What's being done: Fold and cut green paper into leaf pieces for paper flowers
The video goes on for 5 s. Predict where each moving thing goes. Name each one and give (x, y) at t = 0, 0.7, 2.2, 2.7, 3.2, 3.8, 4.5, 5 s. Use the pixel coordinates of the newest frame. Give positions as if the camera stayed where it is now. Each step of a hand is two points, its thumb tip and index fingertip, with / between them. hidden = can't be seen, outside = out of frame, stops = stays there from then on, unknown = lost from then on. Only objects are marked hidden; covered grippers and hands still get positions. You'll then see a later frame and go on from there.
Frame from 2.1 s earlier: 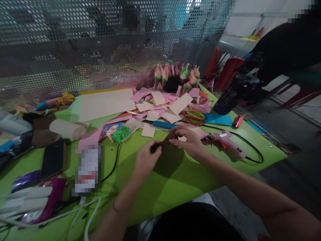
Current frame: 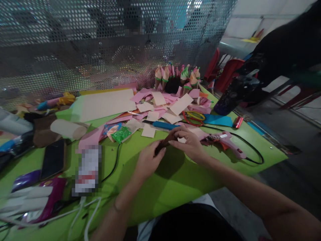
left hand: (164, 149)/(167, 144) (160, 152)/(164, 143) (164, 148)/(165, 150) (163, 147)/(165, 152) (163, 147)/(164, 151) (163, 148)/(163, 152) (156, 148)/(162, 145) (158, 145)/(159, 150)
right hand: (169, 141)/(175, 144) (165, 153)/(161, 150) (168, 142)/(168, 144) (168, 141)/(168, 143) (168, 142)/(168, 143) (167, 142)/(168, 144) (175, 134)/(175, 137) (175, 134)/(174, 137)

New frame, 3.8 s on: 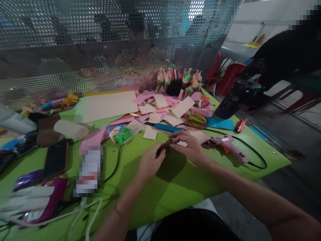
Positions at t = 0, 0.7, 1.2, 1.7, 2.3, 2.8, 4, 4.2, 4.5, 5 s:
small tan curled paper piece: (167, 144) (171, 141) (170, 140) (171, 139) (168, 142) (167, 144) (171, 148) (169, 147) (169, 151) (170, 153)
left hand: (164, 150)/(165, 154) (158, 150)/(163, 147) (160, 147)/(160, 152) (157, 146)/(159, 148) (164, 152)/(164, 138) (159, 154)/(162, 147) (165, 154)/(168, 148) (166, 154)/(169, 151) (166, 157)/(168, 156) (167, 158)/(168, 156)
right hand: (169, 144)/(170, 146) (177, 136)/(177, 139) (177, 136)/(176, 139) (179, 135)/(179, 138) (172, 141)/(172, 144) (167, 151)/(167, 147) (168, 156)/(166, 145) (173, 148)/(167, 143) (172, 147)/(171, 146) (171, 147)/(171, 152)

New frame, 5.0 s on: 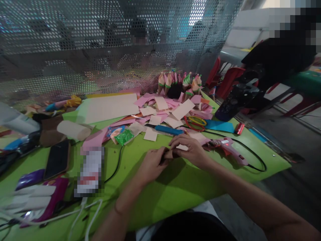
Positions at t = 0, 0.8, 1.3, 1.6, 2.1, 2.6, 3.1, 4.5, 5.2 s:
small tan curled paper piece: (170, 154) (174, 158) (177, 156) (169, 141) (164, 137) (167, 138) (167, 139) (168, 140) (164, 141)
left hand: (167, 159)/(168, 157) (173, 164)/(170, 153) (177, 161)/(173, 149) (175, 145)/(173, 141) (164, 144)/(163, 137) (163, 148)/(163, 140) (165, 146)/(164, 144) (166, 147)/(165, 138) (172, 149)/(171, 144)
right hand: (171, 148)/(171, 153) (171, 156)/(168, 157) (171, 155)/(169, 157) (172, 138)/(168, 133) (165, 142)/(165, 142) (164, 146)/(165, 146) (165, 143)/(166, 144) (171, 138)/(170, 130) (165, 150)/(162, 133)

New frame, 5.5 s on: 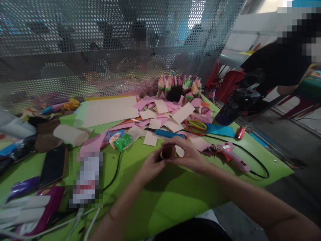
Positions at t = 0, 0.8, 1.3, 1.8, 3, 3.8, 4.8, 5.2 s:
small tan curled paper piece: (168, 151) (168, 147) (162, 149) (164, 148) (163, 142) (107, 142) stops
large beige paper sheet: (110, 111) (110, 111) (110, 111) (110, 111) (110, 111) (110, 111) (109, 92) (134, 123)
left hand: (173, 159)/(172, 150) (167, 153)/(169, 151) (165, 151)/(165, 149) (165, 152)/(166, 146) (164, 150)/(161, 147) (170, 158)/(170, 154) (155, 147)/(155, 139) (149, 145)/(153, 134)
right hand: (166, 160)/(162, 146) (166, 153)/(167, 145) (169, 148)/(170, 139) (171, 146)/(171, 139) (172, 138)/(175, 132) (128, 120)/(124, 113) (136, 108)/(135, 108) (160, 138)/(156, 140)

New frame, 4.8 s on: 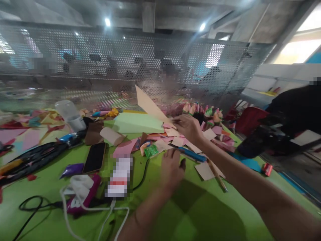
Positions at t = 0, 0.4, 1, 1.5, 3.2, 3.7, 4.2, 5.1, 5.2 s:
large beige paper sheet: (153, 108) (168, 135) (170, 156) (169, 153) (143, 106) (147, 120) (148, 124) stops
light green paper sheet: (139, 123) (139, 123) (139, 123) (135, 123) hidden (320, 146) (227, 158) (209, 226) (212, 227)
left hand: (182, 160)/(183, 153) (181, 155)/(185, 146) (185, 172)/(189, 167) (185, 171)/(188, 169) (146, 121)/(149, 113) (151, 126)/(150, 111) (181, 185)/(188, 171) (159, 222)/(160, 234) (161, 224)/(164, 236)
right hand: (173, 123)/(171, 123) (191, 152)/(186, 153) (154, 133)/(151, 128) (155, 128)/(156, 129) unknown

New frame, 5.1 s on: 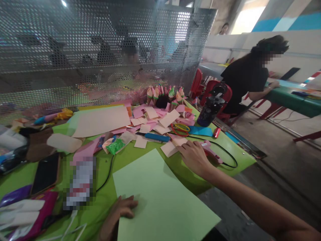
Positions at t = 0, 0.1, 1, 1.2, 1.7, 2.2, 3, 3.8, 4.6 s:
light green paper sheet: (163, 199) (164, 200) (162, 201) (163, 200) (168, 207) (164, 200) (155, 178) (156, 180) (154, 181)
left hand: (127, 212)/(132, 219) (127, 213)/(134, 220) (132, 210)/(137, 217) (132, 208)/(136, 219) (140, 216)/(140, 214) (141, 212)/(138, 206) (135, 207)/(133, 189) (135, 210)/(136, 195) (135, 210)/(135, 195)
right hand: (182, 153)/(179, 152) (183, 154)/(179, 151) (172, 151)/(169, 147) (171, 158)/(168, 150) (176, 152)/(166, 148) (184, 182)/(179, 182) (179, 174)/(173, 168) (179, 175)/(173, 171) (178, 173)/(171, 170)

